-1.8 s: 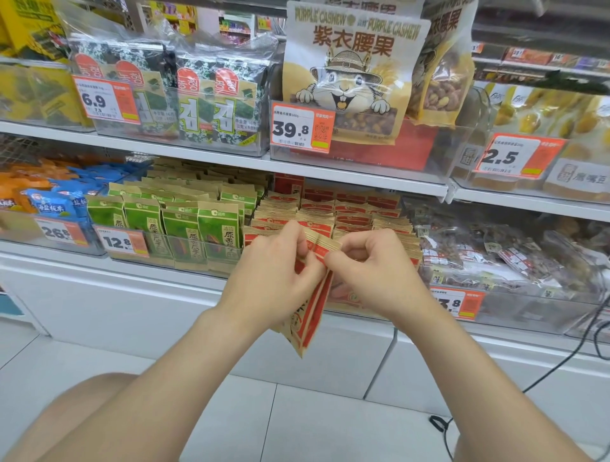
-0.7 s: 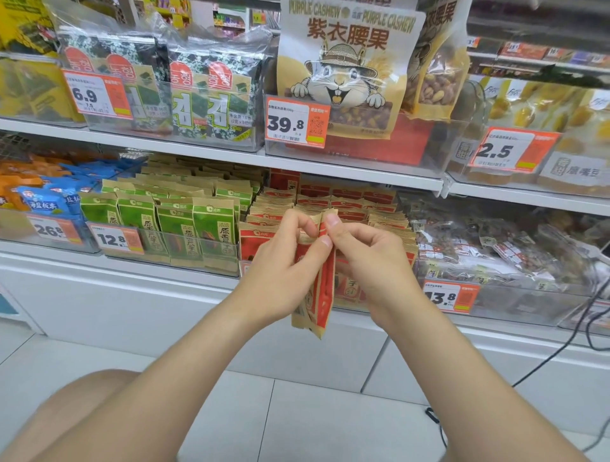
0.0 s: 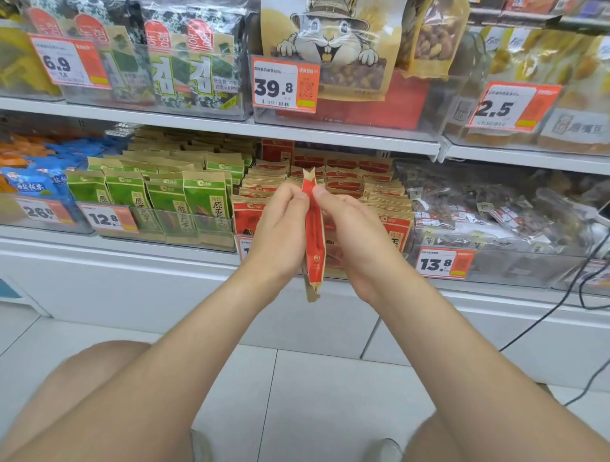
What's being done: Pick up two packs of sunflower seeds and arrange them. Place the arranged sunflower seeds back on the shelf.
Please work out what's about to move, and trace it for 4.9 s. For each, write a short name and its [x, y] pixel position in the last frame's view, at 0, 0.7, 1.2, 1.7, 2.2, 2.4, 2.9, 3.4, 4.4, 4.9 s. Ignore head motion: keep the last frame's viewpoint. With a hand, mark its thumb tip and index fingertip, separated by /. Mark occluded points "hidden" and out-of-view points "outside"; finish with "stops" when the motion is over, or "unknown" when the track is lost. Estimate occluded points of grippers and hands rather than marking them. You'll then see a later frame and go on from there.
red and tan sunflower seed pack: [314, 233] [307, 211] [320, 194] [324, 213] [326, 193] [349, 155] [312, 181] [297, 190] [299, 202] hidden
left hand: [304, 190]/[310, 212] [296, 180]/[303, 207] [306, 202]/[302, 226] [314, 195]/[327, 198] [261, 179]/[282, 181] [276, 214]/[283, 195] [276, 215]/[288, 212] [280, 211]/[288, 212] [287, 215]/[294, 199] [282, 210]/[296, 197]
right hand: [312, 187]/[307, 210] [303, 211]/[313, 216] [322, 193]/[316, 221] [289, 239]/[346, 158] [342, 178]/[344, 172] [373, 152]/[374, 147] [328, 167]/[323, 158] [311, 172]/[298, 168] [320, 179]/[311, 179] [314, 168]/[308, 163]

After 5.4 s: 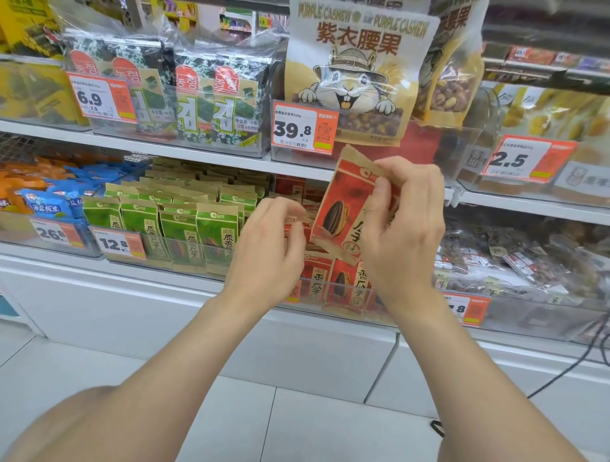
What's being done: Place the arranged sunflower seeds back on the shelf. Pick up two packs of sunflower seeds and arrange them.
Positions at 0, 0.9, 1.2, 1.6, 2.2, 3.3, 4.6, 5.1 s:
red and tan sunflower seed pack: [348, 205] [315, 284] [316, 286] [315, 281] [314, 279] [330, 275] [320, 224] [328, 218]
left hand: [294, 221]/[302, 213] [337, 234]/[326, 245] [323, 230]/[331, 247] [340, 244]/[326, 243] [299, 218]/[315, 235] [309, 231]/[317, 232] [308, 233]/[314, 255] [300, 232]/[314, 238]
right hand: [392, 182]/[385, 172] [340, 234]/[329, 232] [339, 235]/[327, 233] [334, 233]/[328, 236] [346, 241]/[332, 245] [321, 229]/[313, 233] [326, 230]/[326, 237] [335, 236]/[365, 201]

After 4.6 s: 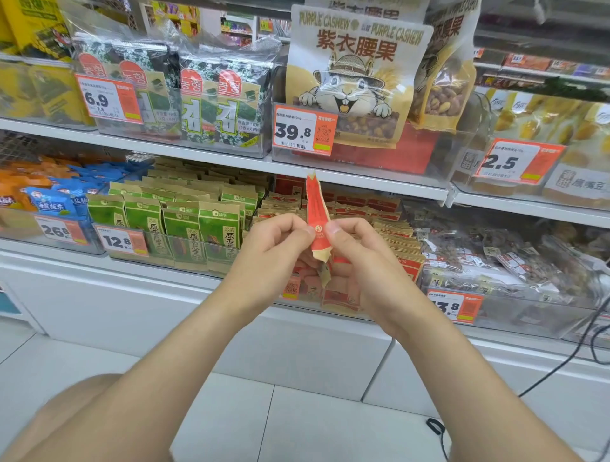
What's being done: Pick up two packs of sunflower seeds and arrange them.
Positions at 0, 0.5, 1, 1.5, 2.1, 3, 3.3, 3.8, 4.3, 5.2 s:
red and tan sunflower seed pack: [318, 221] [326, 216] [316, 223] [317, 220] [324, 232] [322, 236] [313, 231] [315, 231] [315, 244] [306, 275]
left hand: [307, 230]/[313, 251] [300, 229]/[313, 235] [285, 228]/[297, 235] [306, 225]/[294, 213] [303, 233]/[329, 226] [304, 289]/[337, 229] [314, 281]/[331, 223] [310, 286]/[333, 224] [311, 241]/[319, 240] [305, 242]/[314, 262]
right hand: [325, 227]/[324, 234] [333, 234]/[362, 201] [328, 235]/[337, 219] [324, 244]/[334, 212] [325, 243]/[331, 242] [328, 243]/[332, 236] [319, 269]/[324, 224] [321, 270]/[326, 227] [305, 281]/[326, 246] [368, 242]/[326, 233]

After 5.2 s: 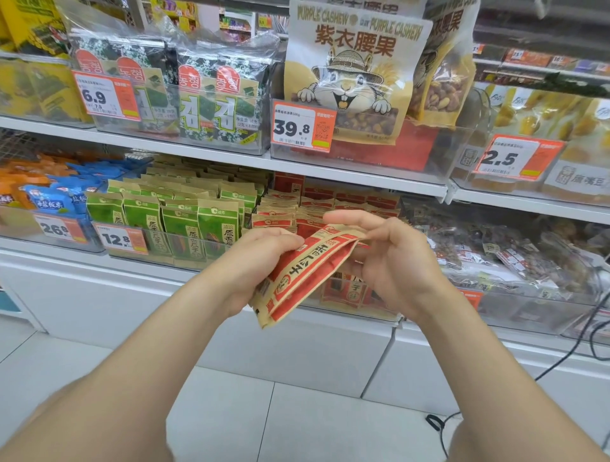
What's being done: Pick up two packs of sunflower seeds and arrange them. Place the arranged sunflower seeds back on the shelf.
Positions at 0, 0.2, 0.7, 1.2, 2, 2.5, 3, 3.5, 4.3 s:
red and tan sunflower seed pack: [305, 271] [310, 265] [365, 199] [322, 214] [310, 225] hidden hidden hidden hidden
red and tan sunflower seed pack: hidden hidden hidden hidden hidden [311, 218] [312, 193] [347, 240] [312, 277]
left hand: [304, 239]/[313, 259] [311, 243]/[324, 260] [278, 232]/[281, 220] [297, 243]/[296, 235] [298, 245]/[300, 226] [296, 243]/[305, 228] [300, 248]/[307, 227] [303, 205]/[311, 211] [319, 233]/[314, 237]
right hand: [367, 238]/[325, 230] [342, 241]/[331, 230] [394, 195]/[394, 194] [347, 208]/[333, 192] [337, 213]/[322, 211] [324, 223]/[319, 221] [341, 178]/[334, 171] [368, 192]/[376, 175] [314, 243]/[312, 259]

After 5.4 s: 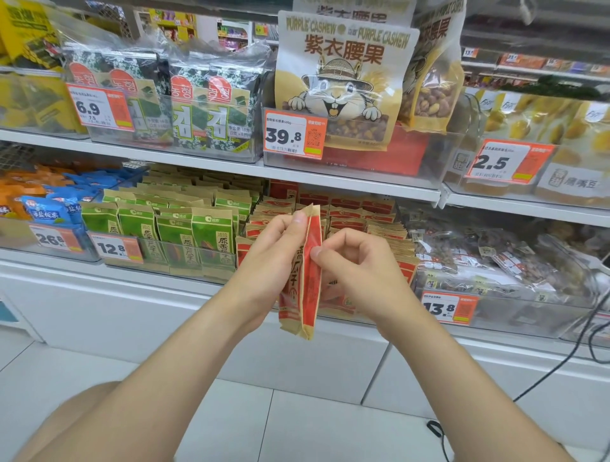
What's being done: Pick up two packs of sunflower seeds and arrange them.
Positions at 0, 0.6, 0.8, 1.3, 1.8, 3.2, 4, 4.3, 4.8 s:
red and tan sunflower seed pack: [302, 271] [295, 248] [303, 243] [289, 235] [303, 222] [322, 222] [331, 279] [326, 286] [307, 267]
left hand: [301, 214]/[317, 232] [300, 222]/[286, 204] [285, 220]/[284, 200] [268, 213]/[261, 201] [312, 222]/[290, 223] [299, 232]/[312, 214] [308, 253]/[326, 262] [311, 238]/[322, 254] [289, 220]/[299, 238]
right hand: [314, 251]/[320, 261] [315, 250]/[313, 259] [325, 246]/[320, 253] [327, 261]/[308, 252] [319, 249]/[330, 249] [315, 258]/[329, 239] [311, 242]/[333, 249] [308, 252]/[324, 265] [300, 278]/[316, 255]

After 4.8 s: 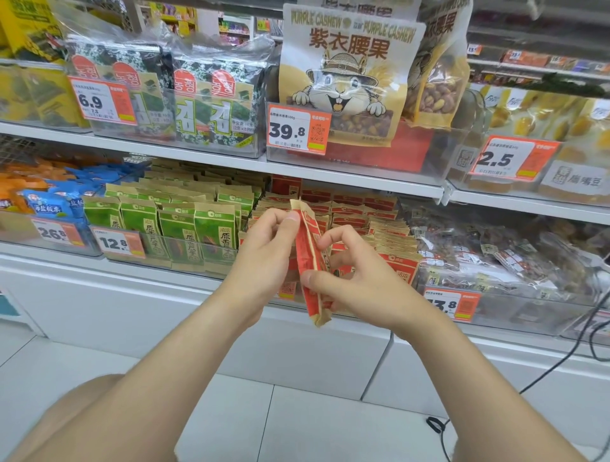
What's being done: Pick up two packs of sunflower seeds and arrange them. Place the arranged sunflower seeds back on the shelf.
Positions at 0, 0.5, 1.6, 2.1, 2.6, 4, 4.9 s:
red and tan sunflower seed pack: [311, 262] [338, 228] [340, 239] [350, 203] [310, 218] [302, 226] hidden
red and tan sunflower seed pack: hidden hidden hidden hidden hidden [308, 214] [365, 193]
left hand: [293, 214]/[303, 233] [327, 243]/[332, 269] [288, 220]/[311, 234] [282, 243]/[290, 224] [301, 237]/[294, 248] [311, 235]/[298, 252] [309, 239]/[308, 235]
right hand: [304, 273]/[320, 251] [340, 222]/[341, 252] [369, 215]/[362, 222] [365, 205]/[371, 187] [334, 218]/[309, 194] [320, 212]/[313, 212] [409, 172]/[403, 163]

